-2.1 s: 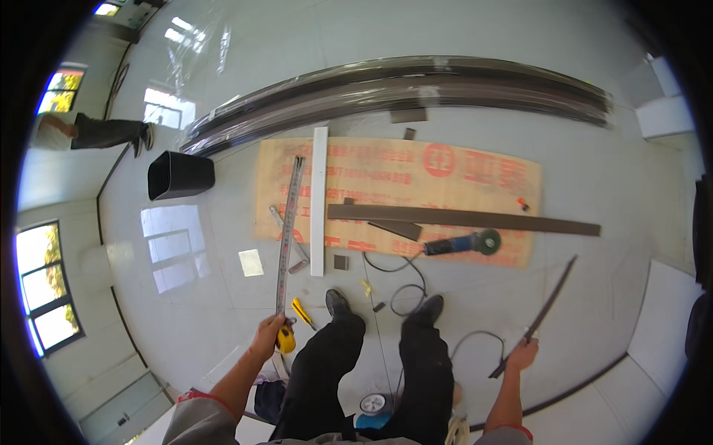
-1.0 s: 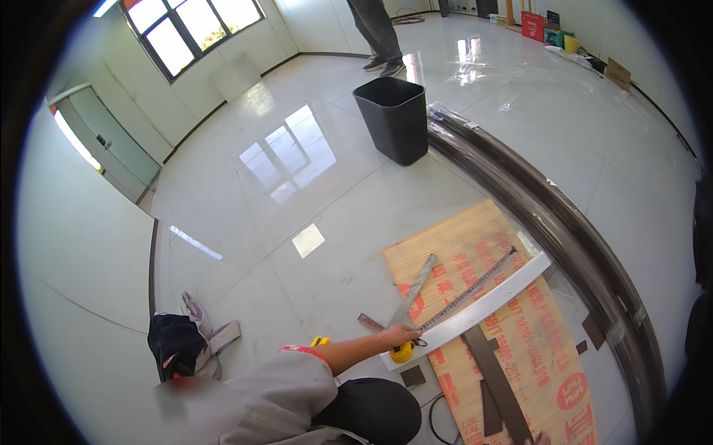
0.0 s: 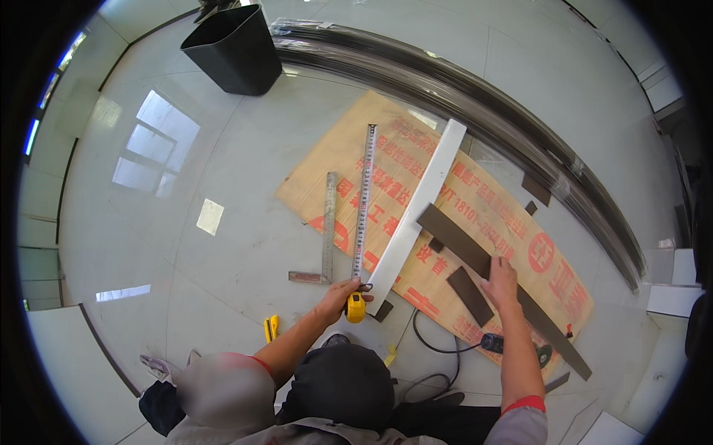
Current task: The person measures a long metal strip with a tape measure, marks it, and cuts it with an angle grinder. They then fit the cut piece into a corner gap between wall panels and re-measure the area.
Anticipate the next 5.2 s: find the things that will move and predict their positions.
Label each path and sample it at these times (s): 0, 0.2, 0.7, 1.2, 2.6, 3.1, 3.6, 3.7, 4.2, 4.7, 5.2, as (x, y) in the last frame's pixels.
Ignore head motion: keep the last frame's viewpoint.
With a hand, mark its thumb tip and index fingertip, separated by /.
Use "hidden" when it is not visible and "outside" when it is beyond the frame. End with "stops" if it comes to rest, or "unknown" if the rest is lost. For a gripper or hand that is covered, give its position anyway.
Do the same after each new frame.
yellow tape measure: (355, 307) (350, 309) (333, 269) (361, 318) (378, 273) (376, 274) (474, 305) (474, 309) (460, 310) (449, 310) (436, 306)
long brown metal strip: (515, 289) (482, 282) (442, 275) (423, 266) (391, 254) (397, 267) (388, 264) (391, 264) (383, 266) (360, 268) (353, 263)
left hand: (357, 278)/(367, 287) (350, 279)/(360, 285) (321, 241)/(334, 243) (362, 292)/(373, 295) (301, 220)/(304, 222) (293, 224)/(297, 228) (239, 212)/(240, 217) (241, 208)/(241, 212) (223, 204)/(223, 207) (183, 197)/(185, 199) (186, 197)/(186, 199)
right hand: (485, 281)/(494, 260) (442, 270)/(450, 244) (422, 284)/(427, 252) (354, 279)/(357, 272) (364, 249)/(372, 250) (362, 253)/(372, 253) (465, 288)/(474, 290) (466, 290)/(475, 292) (451, 290)/(462, 292) (438, 290)/(452, 291) (427, 287)/(442, 287)

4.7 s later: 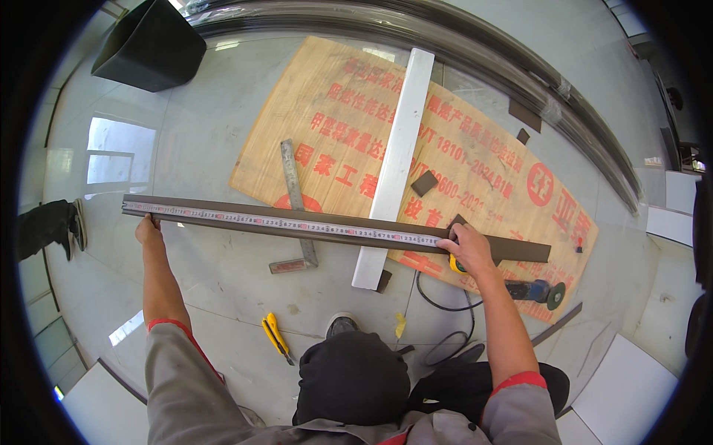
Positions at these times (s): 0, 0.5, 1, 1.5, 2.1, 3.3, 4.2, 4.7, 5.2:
yellow tape measure: (457, 263) (442, 262) (449, 262) (435, 251) (440, 247) (442, 249) (453, 250) stops
long brown metal strip: (351, 230) (342, 229) (327, 218) (347, 226) stops
left hand: (150, 212)/(152, 213) (152, 211)/(153, 212) (413, 266)/(420, 243) (416, 261)/(424, 240) (402, 263)/(413, 243) (405, 265)/(414, 244) (411, 266)/(417, 248) stops
right hand: (442, 244)/(457, 242) (429, 242)/(444, 239) (438, 240)/(448, 233) (428, 254)/(434, 234) outside outside (404, 221)/(403, 222) stops

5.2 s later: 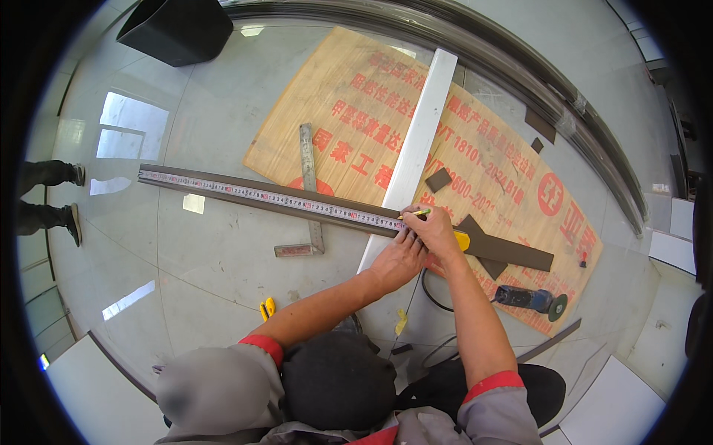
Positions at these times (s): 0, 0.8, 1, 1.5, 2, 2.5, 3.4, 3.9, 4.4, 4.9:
yellow tape measure: (460, 240) (440, 234) (436, 234) (414, 257) (334, 273) (316, 277) (317, 289) stops
long brown metal strip: (354, 215) (354, 215) (354, 215) (354, 215) (354, 198) (363, 186) (388, 170) (377, 174) (379, 180) (379, 181)
steel try square: (310, 188) (310, 188) (310, 188) (310, 188) (310, 188) (310, 188) (257, 232) (386, 155) (426, 152) (426, 151)
yellow-green pencil: (414, 214) (435, 223) (439, 219) (409, 234) (435, 201) (464, 191) (471, 179) (464, 183) stops
left hand: (416, 258)/(424, 239) (415, 256)/(424, 235) (415, 256)/(424, 236) (307, 212)/(315, 210) (262, 255)/(283, 251) (273, 263)/(277, 268) (225, 282)/(227, 277) (357, 226)/(363, 212) (389, 209)/(403, 198) (388, 211)/(403, 201)
right hand: (409, 214)/(407, 216) (430, 230)/(432, 214) (439, 243)/(435, 222) (409, 262)/(408, 246) (421, 231)/(428, 206) (454, 225)/(459, 199) (463, 214)/(468, 187) (457, 217)/(462, 189) stops

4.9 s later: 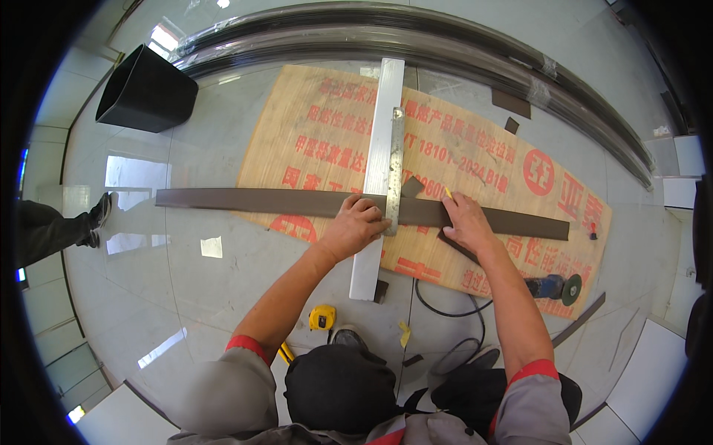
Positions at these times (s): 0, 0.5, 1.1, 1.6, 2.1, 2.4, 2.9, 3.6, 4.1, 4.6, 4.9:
steel try square: (394, 172) (397, 173) (396, 174) (392, 171) (392, 169) (392, 169) (392, 171) (381, 185) (258, 262) (267, 261) (267, 261)
yellow-green pencil: (449, 194) (449, 194) (447, 196) (418, 215) (412, 218) (411, 213) (409, 216) outside outside outside outside
white aluminium bar: (378, 178) (378, 178) (378, 178) (378, 178) (378, 178) (378, 178) (378, 178) (378, 178) (378, 178) (399, 188) (396, 185)
left hand: (377, 235)/(389, 224) (378, 234)/(391, 224) (375, 232)/(393, 213) (377, 232)/(393, 214) (379, 231)/(394, 215) (379, 231)/(395, 214) (380, 231)/(395, 215) (347, 244)/(352, 235) (315, 283)/(307, 272) (383, 279)/(377, 279) (339, 219)/(332, 185)
right hand: (448, 230)/(446, 200) (448, 230)/(446, 202) (434, 218)/(439, 189) (412, 212)/(415, 206) (405, 215)/(408, 209) (405, 214)/(408, 208) (403, 223)/(408, 216) outside outside outside (505, 336)/(498, 325)

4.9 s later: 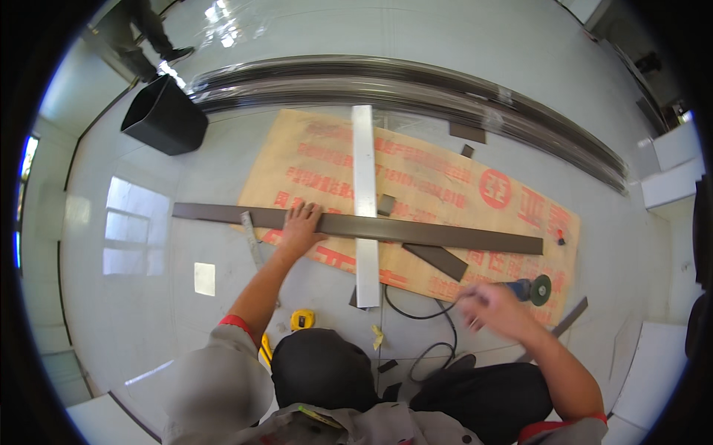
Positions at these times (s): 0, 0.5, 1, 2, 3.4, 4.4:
long brown metal strip: (361, 227) (385, 234) (368, 234) (354, 245) (373, 235) (369, 236)
blue angle grinder: (515, 290) (510, 292) (532, 268) (478, 207) (380, 249) (378, 248)
left hand: (327, 238)/(322, 209) (329, 252)/(327, 226) (372, 241)/(371, 213) (437, 281)/(454, 238) (344, 251)/(347, 224) (344, 252)/(348, 224)
right hand: (463, 313)/(459, 308) (507, 281)/(503, 289) (525, 260)/(520, 265) (471, 195)/(463, 200) (369, 255)/(372, 254) (366, 253)/(368, 255)

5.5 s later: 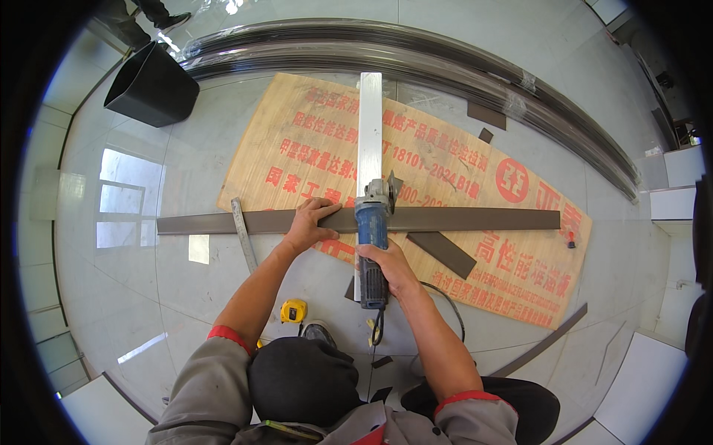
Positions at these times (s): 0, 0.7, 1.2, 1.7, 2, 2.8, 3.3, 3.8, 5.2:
long brown metal strip: (359, 220) (357, 220) (358, 219) (358, 219) (356, 220) (284, 226) stops
steel try square: (246, 246) (246, 246) (246, 246) (246, 246) (246, 246) (246, 246) (246, 246) (246, 246) (262, 252)
blue angle grinder: (373, 240) (373, 245) (373, 253) (373, 257) (373, 260) (433, 233) (457, 240) (496, 254) (552, 278)
left hand: (334, 237)/(340, 206) (333, 237)/(339, 206) (334, 237)/(339, 206) (334, 236)/(339, 205) (334, 237)/(339, 205) (382, 292)/(393, 238) (405, 305)/(426, 264) (405, 308)/(420, 273) (269, 297)/(259, 289)
right hand: (360, 248)/(362, 248) (359, 253)/(362, 253) (360, 259)/(364, 257) (360, 265)/(363, 263) (360, 270)/(363, 266) (419, 239)/(411, 241) (456, 230)/(439, 235) (487, 250)/(485, 254) (527, 278)/(536, 270)

